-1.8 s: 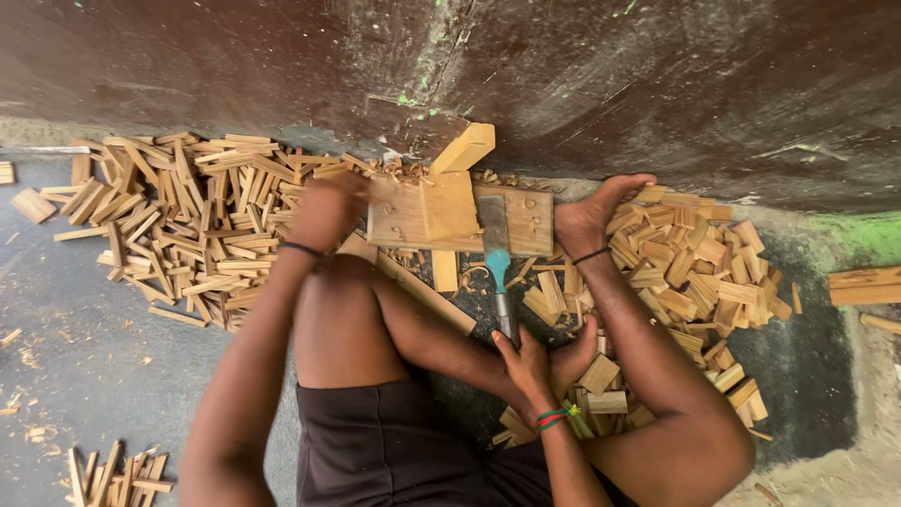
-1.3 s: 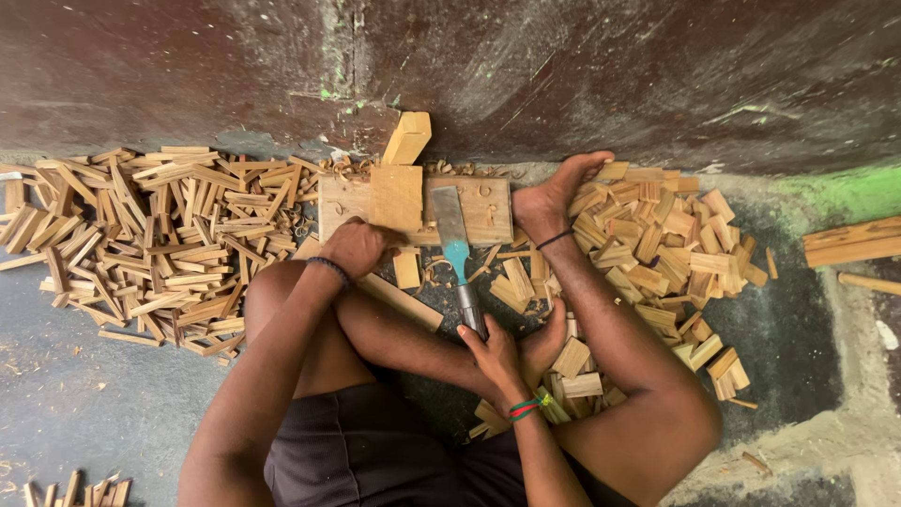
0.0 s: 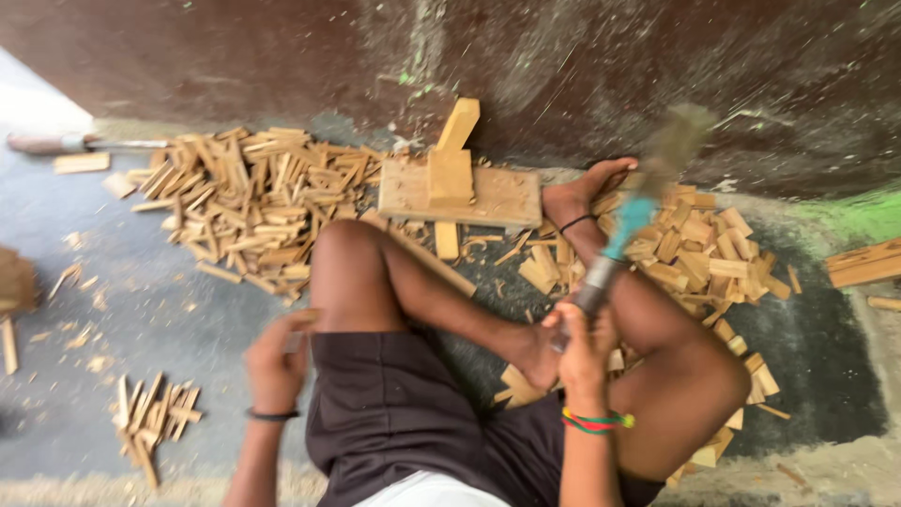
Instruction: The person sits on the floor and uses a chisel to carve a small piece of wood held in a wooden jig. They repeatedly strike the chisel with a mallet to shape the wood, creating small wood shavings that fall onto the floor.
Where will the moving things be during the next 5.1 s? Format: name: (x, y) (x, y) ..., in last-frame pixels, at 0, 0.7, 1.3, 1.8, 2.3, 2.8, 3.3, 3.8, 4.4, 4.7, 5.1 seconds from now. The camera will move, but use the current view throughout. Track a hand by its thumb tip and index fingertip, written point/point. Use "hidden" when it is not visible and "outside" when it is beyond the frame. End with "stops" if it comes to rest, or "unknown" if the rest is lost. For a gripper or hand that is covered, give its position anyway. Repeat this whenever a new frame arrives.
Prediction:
wide chisel with teal neck: (624, 237) (729, 419) (786, 405) (576, 297) (509, 261) (493, 252) (486, 256) (489, 260) (498, 238) (496, 226) (508, 245)
small thin wooden strip: (301, 325) hidden hidden (266, 422) hidden hidden hidden hidden hidden (444, 192) (444, 192)
left hand: (303, 327)/(308, 315) (289, 437)/(285, 425) (293, 443)/(289, 419) (267, 437)/(259, 430) (248, 300)/(241, 286) (418, 182)/(430, 176) (427, 182)/(441, 163) (434, 196)/(435, 175) (426, 200)/(418, 161) (417, 232)/(401, 212) (420, 274)/(413, 262)
right hand: (564, 306)/(573, 294) (637, 458)/(644, 438) (664, 469)/(676, 438) (541, 375)/(544, 361) (485, 316)/(494, 314) (486, 302)/(490, 299) (476, 310)/(479, 306) (478, 308)/(483, 306) (505, 288)/(504, 276) (483, 276)/(504, 254) (492, 268)/(494, 271)

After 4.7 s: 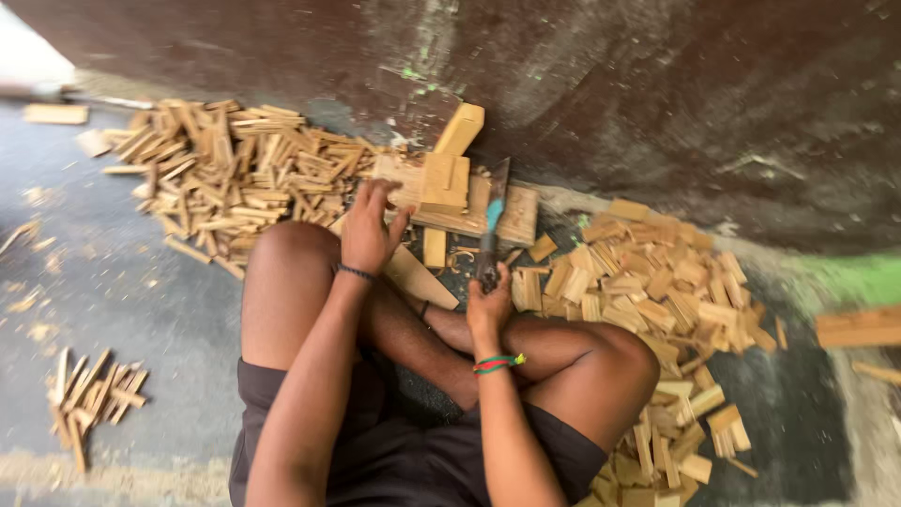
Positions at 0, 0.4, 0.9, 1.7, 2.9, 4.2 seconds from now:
wide chisel with teal neck: (491, 225) (499, 244) (472, 249) (485, 262) (461, 260) (493, 279)
left hand: (405, 209)/(393, 186) (400, 251)/(395, 237) (388, 209)/(387, 200) (436, 211)/(435, 178) (441, 212)/(439, 176) (503, 255)/(499, 229)
right hand: (469, 274)/(495, 256) (478, 264)/(480, 268) (486, 277)/(486, 286) (466, 311)/(468, 313) (434, 307)/(446, 309) (475, 331)/(496, 321)

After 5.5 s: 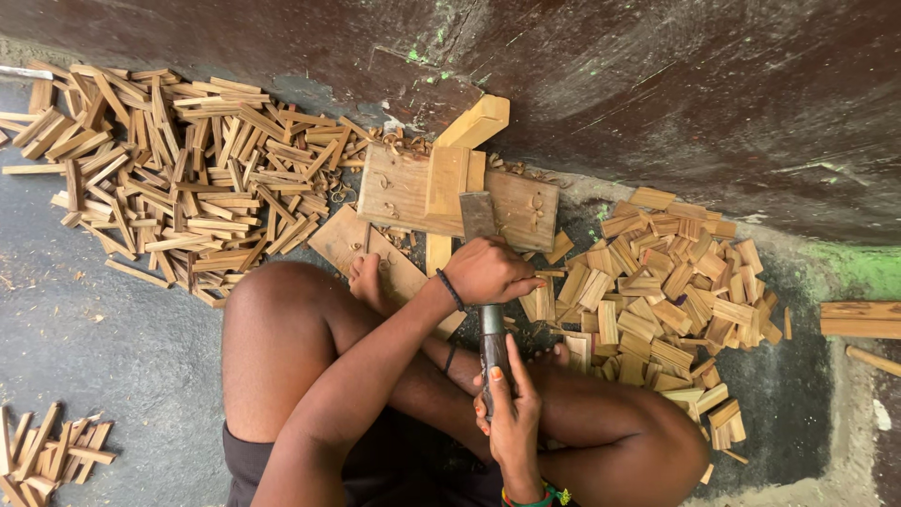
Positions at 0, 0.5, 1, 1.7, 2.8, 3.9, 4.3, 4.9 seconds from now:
wide chisel with teal neck: (490, 299) (489, 296) (479, 292) (478, 273) (553, 265) (496, 277) (509, 278) (487, 293)
left hand: (540, 286)/(521, 281) (535, 274)/(512, 272) (529, 267)/(506, 269) (529, 245)/(508, 246) (477, 218)/(462, 162) (463, 190)/(445, 171) (468, 187)/(445, 141) (537, 284)/(513, 274)
right hand: (494, 370)/(509, 336) (485, 370)/(507, 333) (469, 362)/(494, 326) (467, 337)/(493, 302) (540, 330)/(558, 305) (490, 345)/(510, 315) (498, 347)/(519, 318) (494, 365)/(505, 331)

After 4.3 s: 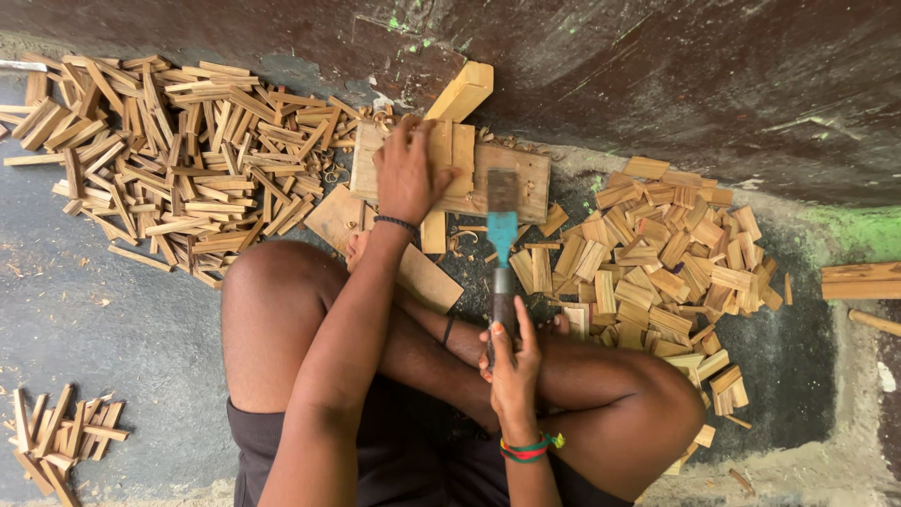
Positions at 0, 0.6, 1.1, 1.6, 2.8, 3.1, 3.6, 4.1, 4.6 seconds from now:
wide chisel with teal neck: (503, 258) (481, 273) (482, 269) (477, 267) (462, 230) (472, 231) (492, 271) (470, 269) (465, 258)
left hand: (457, 168)/(432, 123) (529, 260)/(506, 253) (528, 247)/(511, 242) (524, 243)/(500, 240) (512, 205)/(494, 202) (531, 218)/(511, 212) (540, 254)/(521, 247) (516, 241)/(497, 239) (506, 227)/(489, 226)
right hand: (494, 325)/(515, 297) (491, 342)/(502, 310) (491, 338)/(504, 305) (480, 335)/(497, 303) (448, 292)/(473, 261) (473, 293)/(486, 263) (497, 338)/(511, 304) (478, 335)/(491, 301) (459, 325)/(481, 289)

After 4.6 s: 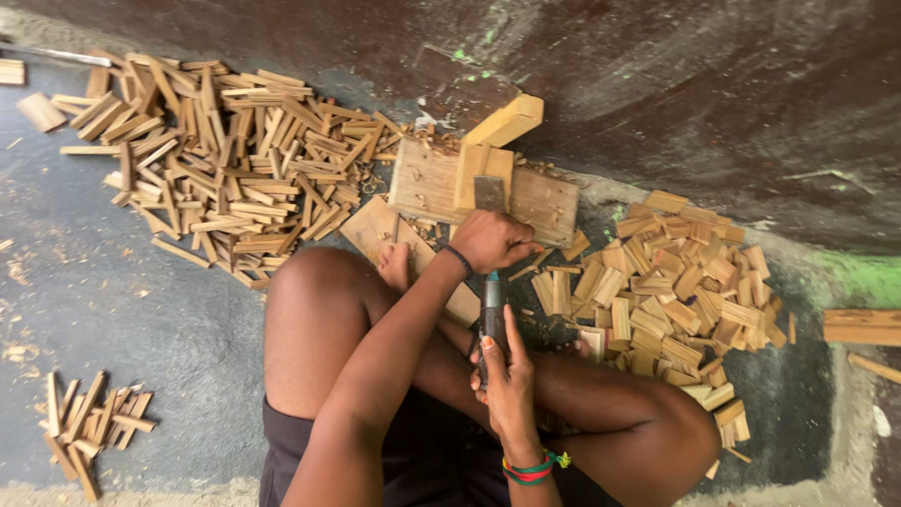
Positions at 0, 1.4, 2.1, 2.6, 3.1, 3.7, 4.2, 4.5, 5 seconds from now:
wide chisel with teal neck: (493, 276) (554, 283) (537, 285) (532, 285) (535, 286) (521, 290) stops
left hand: (536, 250)/(518, 248) (498, 192)/(484, 162) (494, 198)/(491, 178) (499, 198)/(497, 180) (516, 192)/(494, 144) (568, 279)/(544, 271) (563, 273)/(538, 267) stops
right hand: (484, 342)/(505, 307) (542, 346)/(557, 322) (530, 346)/(545, 322) (524, 344)/(541, 321) (528, 345)/(544, 322) (528, 356)/(539, 325) stops

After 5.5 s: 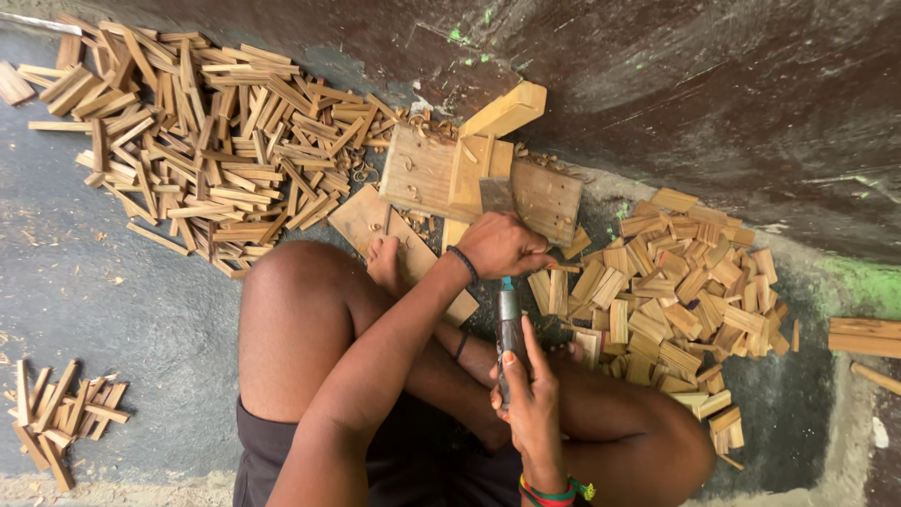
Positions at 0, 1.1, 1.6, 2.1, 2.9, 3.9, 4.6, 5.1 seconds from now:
wide chisel with teal neck: (505, 282) (494, 252) (491, 250) (500, 246) (516, 289) (515, 279) (508, 263) (507, 257)
left hand: (551, 259)/(523, 255) (542, 242)/(514, 234) (538, 227)/(518, 223) (556, 242)/(534, 229) (568, 281)/(554, 272) (564, 266)/(543, 262) (559, 242)/(528, 240) (559, 237)/(528, 233)
right hand: (505, 353)/(523, 317) (477, 315)/(502, 281) (471, 309)/(501, 276) (497, 305)/(514, 274) (512, 351)/(529, 318) (516, 348)/(530, 314) (508, 329)/(525, 293) (503, 322)/(524, 286)

